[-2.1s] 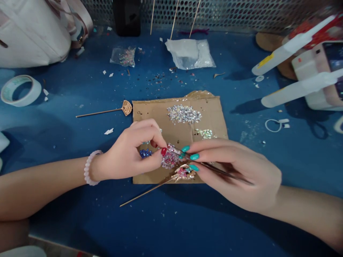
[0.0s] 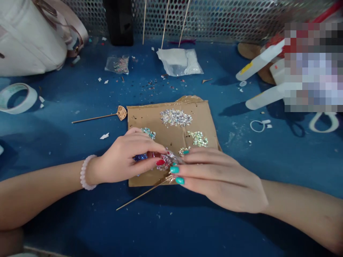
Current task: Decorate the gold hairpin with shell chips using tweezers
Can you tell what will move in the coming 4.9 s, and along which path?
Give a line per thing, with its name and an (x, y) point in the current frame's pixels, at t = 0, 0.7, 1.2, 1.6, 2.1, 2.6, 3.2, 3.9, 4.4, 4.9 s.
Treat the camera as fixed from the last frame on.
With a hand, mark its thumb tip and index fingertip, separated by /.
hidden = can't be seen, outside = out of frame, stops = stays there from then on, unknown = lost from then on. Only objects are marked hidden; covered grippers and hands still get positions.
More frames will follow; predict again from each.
metal tweezers: (177, 160) (176, 173) (180, 178) (180, 180) (181, 182) (181, 184) (181, 186) (181, 186) (182, 185) (183, 180)
left hand: (162, 160)/(167, 158) (161, 168)/(170, 171) (162, 171)/(161, 172) (160, 168)/(159, 178) (160, 167)/(156, 177) (161, 171)/(158, 178) (160, 173)/(159, 179) (161, 174)/(160, 180) (160, 171)/(157, 177) (161, 169)/(162, 173)
right hand: (188, 179)/(182, 186) (178, 190)/(175, 195) (182, 191)/(179, 204) (184, 194)/(179, 205) (184, 196)/(180, 207) (184, 199)/(181, 208) (184, 201)/(184, 212) (183, 200)/(183, 212) (185, 200)/(186, 213) (186, 195)/(180, 204)

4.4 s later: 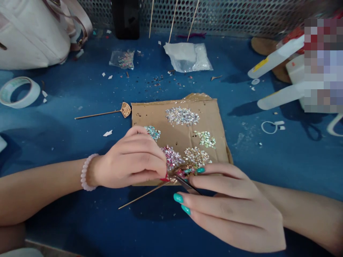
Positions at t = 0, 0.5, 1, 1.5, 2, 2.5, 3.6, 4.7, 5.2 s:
metal tweezers: (189, 187) (189, 182) (188, 178) (188, 180) (189, 178) (190, 182) (193, 189) (192, 185) (191, 183)
left hand: (167, 171)/(163, 178) (167, 169)/(168, 174) (160, 161)/(167, 169) (161, 162)/(167, 170) (160, 162)/(166, 172) (165, 171)/(169, 178) (166, 173)/(165, 180) stops
right hand: (192, 202)/(192, 216) (193, 197)/(186, 206) (189, 197)/(182, 198) (190, 195)/(183, 200) (190, 196)/(184, 203) (193, 198)/(186, 208) (189, 205)/(187, 206) (187, 200)/(184, 202) (187, 200)/(182, 200)

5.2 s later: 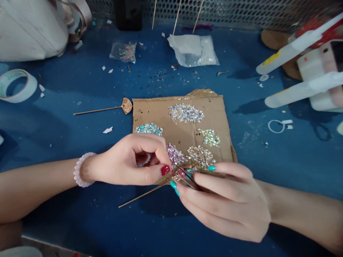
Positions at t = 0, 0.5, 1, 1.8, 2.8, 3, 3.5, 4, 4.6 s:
left hand: (169, 171)/(167, 178) (167, 169)/(169, 178) (168, 169)/(168, 176) (169, 167)/(173, 174) (169, 165)/(173, 173) (168, 165)/(172, 173) (171, 171)/(174, 176) (168, 167)/(176, 172) (166, 163)/(172, 169)
right hand: (189, 200)/(184, 200) (188, 196)/(182, 197) (190, 196)/(184, 199) (191, 190)/(185, 199) (190, 189)/(185, 198) (190, 190)/(185, 198) (191, 196)/(184, 198) (190, 194)/(184, 197) (194, 195)/(192, 206)

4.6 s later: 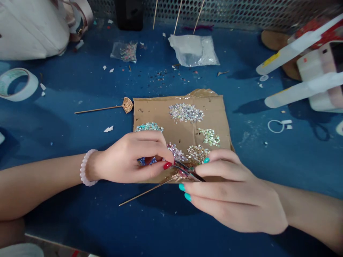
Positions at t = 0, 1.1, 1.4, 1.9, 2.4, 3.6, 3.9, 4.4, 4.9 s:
metal tweezers: (195, 175) (195, 177) (195, 177) (195, 178) (196, 177) (241, 109) (230, 113) (232, 114) (250, 122)
gold hairpin decorated with shell chips: (169, 180) (169, 180) (169, 180) (169, 180) (169, 180) (173, 175) stops
left hand: (166, 161)/(173, 167) (166, 162)/(171, 169) (168, 166)/(172, 171) (168, 161)/(171, 169) (168, 167)/(167, 171) (162, 197)/(161, 194) (163, 196)/(159, 194) (162, 193)/(158, 192) (163, 192)/(158, 191)
right hand: (194, 193)/(192, 204) (198, 194)/(197, 208) (197, 196)/(196, 207) (197, 193)/(196, 208) (203, 191)/(198, 202) (212, 119)/(210, 115) (209, 120)/(206, 117) (212, 120)/(209, 118) (222, 127)/(220, 126)

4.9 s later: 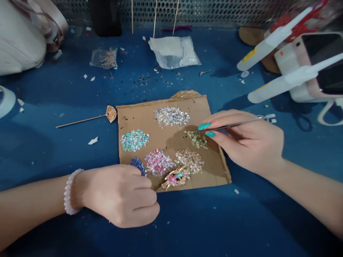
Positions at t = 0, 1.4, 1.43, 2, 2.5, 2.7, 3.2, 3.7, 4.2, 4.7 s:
metal tweezers: (230, 126) (234, 127) (234, 128) (237, 126) (233, 142) (235, 142) (234, 140) (237, 136) (239, 132) (238, 130)
right hand: (206, 131)/(203, 131) (208, 133)/(205, 135) (208, 133)/(206, 136) (208, 132)/(205, 134) (210, 143)/(211, 154) (209, 144)/(220, 159) (208, 140)/(207, 145) (210, 138)/(208, 141) (210, 135)/(208, 138) (210, 135)/(207, 137)

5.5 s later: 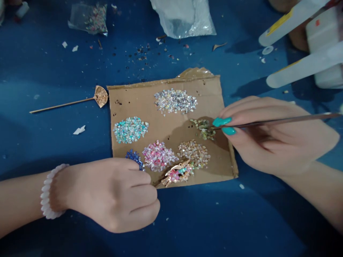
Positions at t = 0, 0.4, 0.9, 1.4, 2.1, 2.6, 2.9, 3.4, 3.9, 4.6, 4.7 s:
metal tweezers: (271, 122) (268, 140) (267, 130) (271, 118) (269, 111) (268, 112) (268, 115) (265, 115) (262, 116) (260, 122) (260, 121)
left hand: (152, 205)/(141, 204) (152, 204)/(143, 202) (153, 206)/(148, 202) (150, 210)/(148, 204) (150, 209)/(144, 206) (149, 209)/(144, 205) (149, 208)/(142, 204) (148, 207)/(141, 205) (148, 209)/(143, 206) (148, 210)/(150, 206) (148, 210)/(150, 206)
right hand: (223, 126)/(224, 131) (220, 138)/(220, 152) (223, 131)/(231, 144) (223, 124)/(221, 123) (221, 122)/(218, 120) (221, 124)/(218, 123) (220, 126)/(217, 123) (219, 125)/(214, 120) (217, 125)/(214, 121) (219, 124)/(218, 128) (220, 124)/(218, 128)

